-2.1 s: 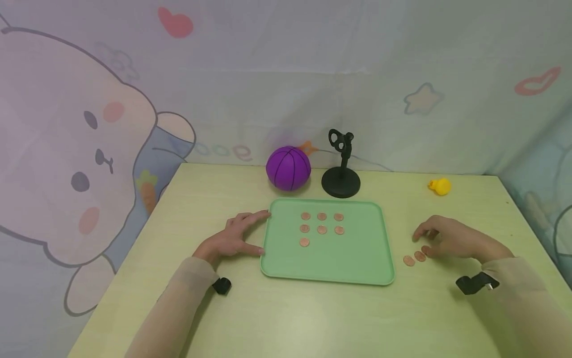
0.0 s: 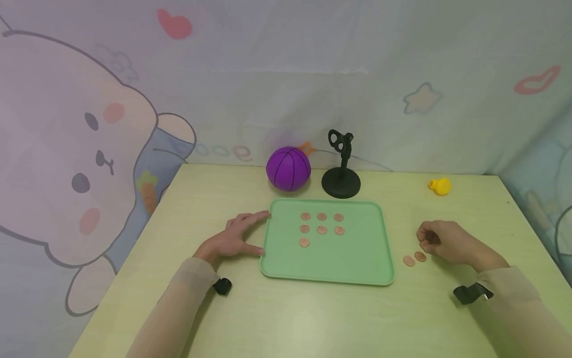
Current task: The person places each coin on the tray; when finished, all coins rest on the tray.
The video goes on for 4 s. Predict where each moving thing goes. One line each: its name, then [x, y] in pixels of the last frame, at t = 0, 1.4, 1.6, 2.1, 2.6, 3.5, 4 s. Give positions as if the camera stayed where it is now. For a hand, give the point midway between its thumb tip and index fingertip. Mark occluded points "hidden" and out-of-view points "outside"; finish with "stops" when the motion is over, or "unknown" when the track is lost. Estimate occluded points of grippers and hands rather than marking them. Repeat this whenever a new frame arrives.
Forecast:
copper coin: [425, 246] [427, 245] [424, 243] [408, 236] [382, 232] [342, 239] [332, 242]
right hand: [412, 241] [413, 243] [410, 242] [395, 235] [373, 232] [334, 237] [326, 240]

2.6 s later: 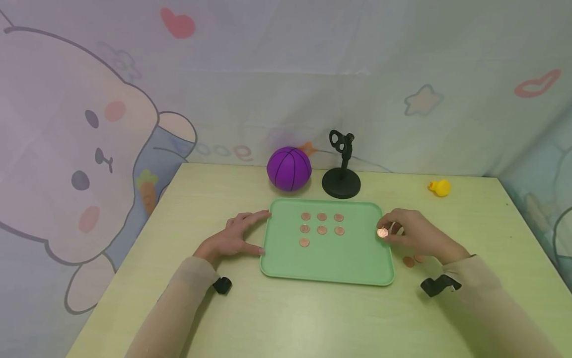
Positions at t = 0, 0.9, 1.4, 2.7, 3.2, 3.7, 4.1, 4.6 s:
copper coin: [382, 233] [342, 240] [332, 242] [322, 244] stops
right hand: [373, 232] [334, 238] [326, 240] [317, 240] [338, 230] [376, 233] [392, 238] [405, 250]

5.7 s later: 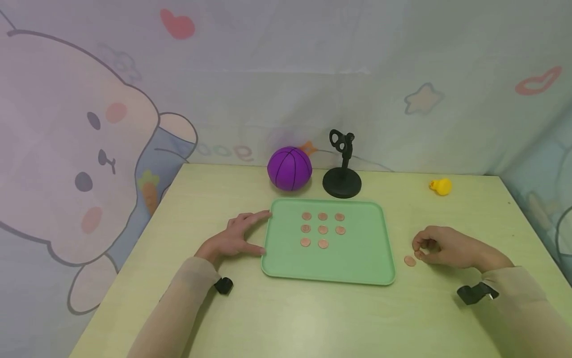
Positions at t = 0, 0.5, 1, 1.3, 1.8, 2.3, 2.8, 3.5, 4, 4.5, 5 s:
copper coin: [419, 255] [420, 254] [419, 253] [420, 252] [422, 252] [422, 253] [418, 247] [392, 238] [376, 239] [356, 241] [346, 243]
right hand: [407, 250] [408, 250] [409, 251] [407, 248] [409, 249] [411, 250] [404, 245] [381, 238] [366, 238] [349, 240] [339, 240]

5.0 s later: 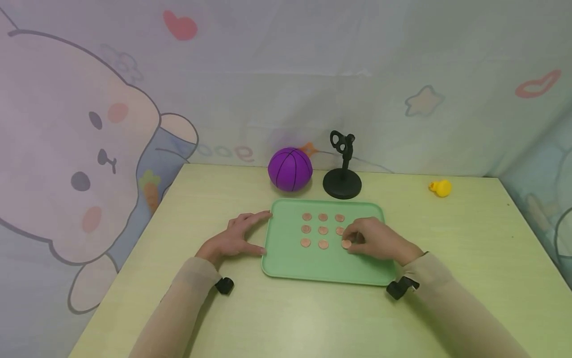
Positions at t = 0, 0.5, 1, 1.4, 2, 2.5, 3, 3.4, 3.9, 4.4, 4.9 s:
right hand: [339, 241] [335, 241] [334, 240] [335, 241] [378, 238] [395, 250] [396, 255] stops

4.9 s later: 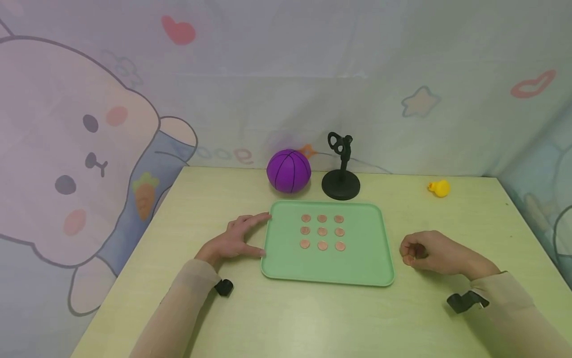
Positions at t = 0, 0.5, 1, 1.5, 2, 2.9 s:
copper coin: [408, 260] [408, 258] [409, 261] [403, 252] [363, 246] [314, 259]
right hand: [396, 255] [395, 254] [395, 257] [390, 249] [354, 245] [309, 256]

